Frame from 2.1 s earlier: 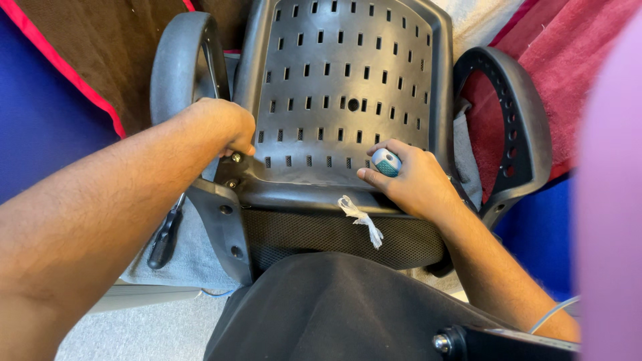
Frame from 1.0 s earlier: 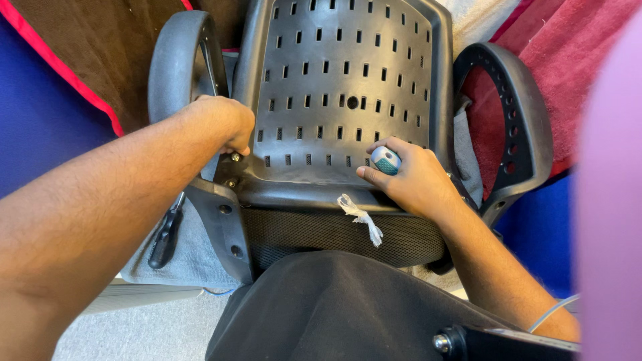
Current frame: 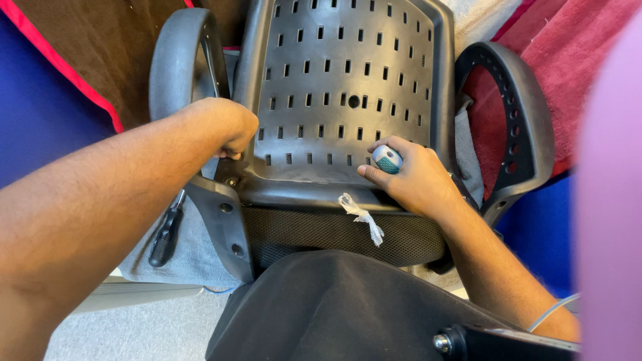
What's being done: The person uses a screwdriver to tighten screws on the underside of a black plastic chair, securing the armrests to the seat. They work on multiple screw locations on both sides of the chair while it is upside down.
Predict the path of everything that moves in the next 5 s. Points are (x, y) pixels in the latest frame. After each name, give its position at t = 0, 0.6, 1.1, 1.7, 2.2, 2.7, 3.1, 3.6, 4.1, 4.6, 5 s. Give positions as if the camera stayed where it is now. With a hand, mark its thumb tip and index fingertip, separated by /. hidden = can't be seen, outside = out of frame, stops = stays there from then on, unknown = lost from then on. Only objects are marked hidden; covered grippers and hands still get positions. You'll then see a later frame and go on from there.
left hand: (238, 156)/(227, 156) (234, 156)/(227, 151) (238, 155)/(229, 156) (236, 152)/(228, 156) (234, 161)/(224, 154) (231, 157)/(229, 159) (236, 157)/(224, 157) (228, 155)/(223, 157) (232, 161)/(227, 157) (236, 158)/(229, 151) (252, 149)/(257, 151)

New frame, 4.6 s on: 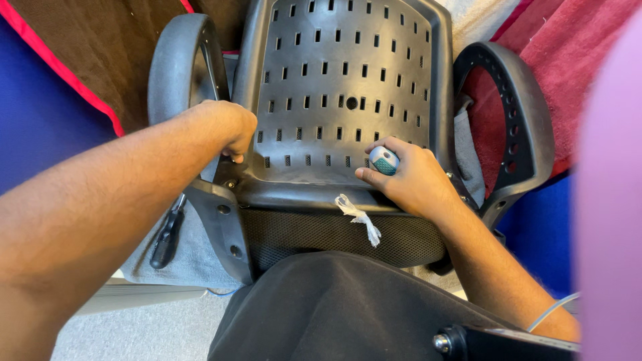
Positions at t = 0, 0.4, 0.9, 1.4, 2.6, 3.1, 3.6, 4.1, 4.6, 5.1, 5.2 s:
teal and white screwdriver: (384, 160) (386, 160) (382, 161) (316, 222) (274, 234) (276, 232) (282, 228) (334, 174) (378, 139) stops
brass-colored screw: (231, 185) (231, 185) (231, 185) (231, 185) (231, 185) (231, 185) (231, 185) (231, 185) (231, 185) (229, 170) (228, 168)
left hand: (235, 158)/(228, 151) (252, 148)/(257, 151) (202, 115)/(170, 90) (228, 188)/(238, 183) (239, 233)/(204, 194) (238, 232)/(233, 224) (235, 225)/(227, 219) (216, 95)/(220, 89) (237, 132)/(245, 134) (219, 147)/(228, 158) (227, 151)/(233, 158)
right hand: (357, 174)/(372, 155) (358, 174)/(373, 155) (360, 172)/(374, 155) (293, 243)/(289, 220) (247, 229)/(244, 207) (251, 227)/(246, 206) (254, 223)/(249, 204) (302, 175)/(297, 151) (355, 154)/(369, 143) (352, 152)/(363, 136) (351, 152)/(362, 136)

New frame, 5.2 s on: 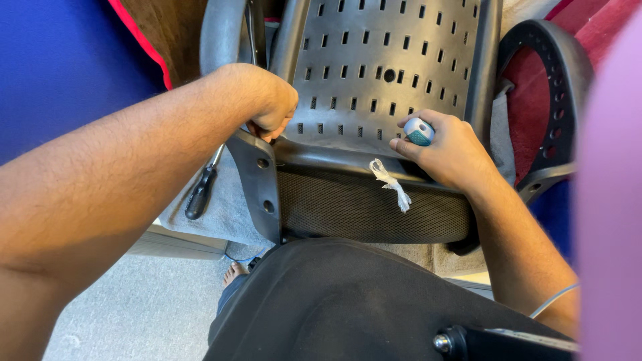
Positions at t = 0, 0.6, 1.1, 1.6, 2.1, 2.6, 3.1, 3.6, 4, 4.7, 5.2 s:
teal and white screwdriver: (419, 131) (418, 135) (417, 133) (417, 135) (415, 136) (414, 135) (418, 117) (291, 59) (263, 78) (254, 91) (243, 95)
brass-colored screw: (269, 137) (267, 139) hidden hidden hidden (267, 144) (264, 147) stops
left hand: (263, 134)/(268, 141) (262, 137)/(261, 126) (258, 140)/(261, 128) (253, 132)/(262, 126) (255, 132)/(259, 127) (263, 135)/(264, 129) (288, 106)/(287, 97) (224, 111)/(220, 96) (214, 110)/(228, 103) (215, 113)/(234, 113) (217, 114)/(235, 112)
right hand: (390, 144)/(402, 128) (389, 146)/(400, 129) (388, 146)/(401, 128) (388, 147)/(400, 130) (387, 148)/(399, 129) (386, 149)/(398, 131) (395, 136)/(400, 116) (293, 50)/(299, 5) (255, 78)/(259, 24) (266, 90)/(254, 26) (240, 91)/(230, 35)

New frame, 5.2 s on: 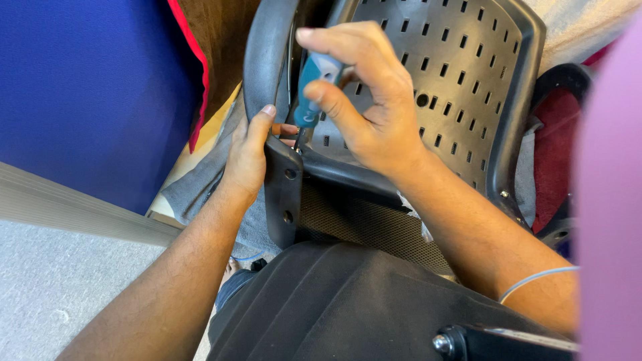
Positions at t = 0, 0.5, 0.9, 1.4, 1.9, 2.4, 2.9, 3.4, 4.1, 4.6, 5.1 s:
teal and white screwdriver: (314, 92) (321, 87) (313, 91) (313, 97) (324, 96) (320, 85) (325, 91) (314, 95) (328, 98) (324, 88) (332, 93)
right hand: (312, 88)/(315, 38) (311, 84)/(319, 27) (317, 89)/(313, 37) (319, 84)/(317, 31) (312, 74)/(320, 30) (332, 71)/(319, 11) (323, 72)/(321, 22) (306, 89)/(318, 33) (324, 77)/(324, 38) (323, 85)/(325, 32) (319, 81)/(326, 26)

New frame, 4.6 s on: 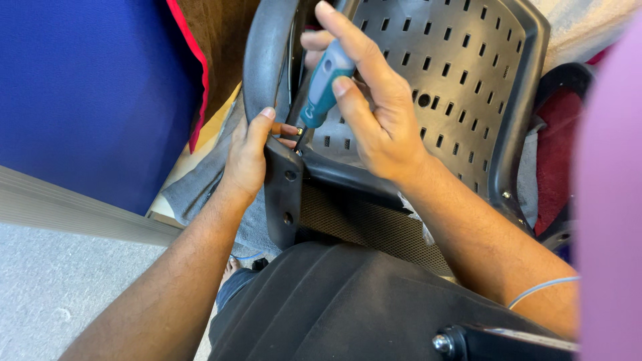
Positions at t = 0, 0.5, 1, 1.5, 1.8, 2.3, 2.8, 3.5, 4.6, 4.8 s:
teal and white screwdriver: (325, 88) (334, 93) (330, 89) (333, 91) (326, 90) (313, 93) (326, 96) stops
right hand: (324, 85)/(326, 32) (320, 81)/(327, 26) (327, 83)/(331, 22) (327, 84)/(333, 17) (313, 90)/(319, 27) (305, 95)/(313, 36) (315, 89)/(320, 40) (316, 89)/(318, 49) (320, 93)/(317, 34) (310, 91)/(310, 32)

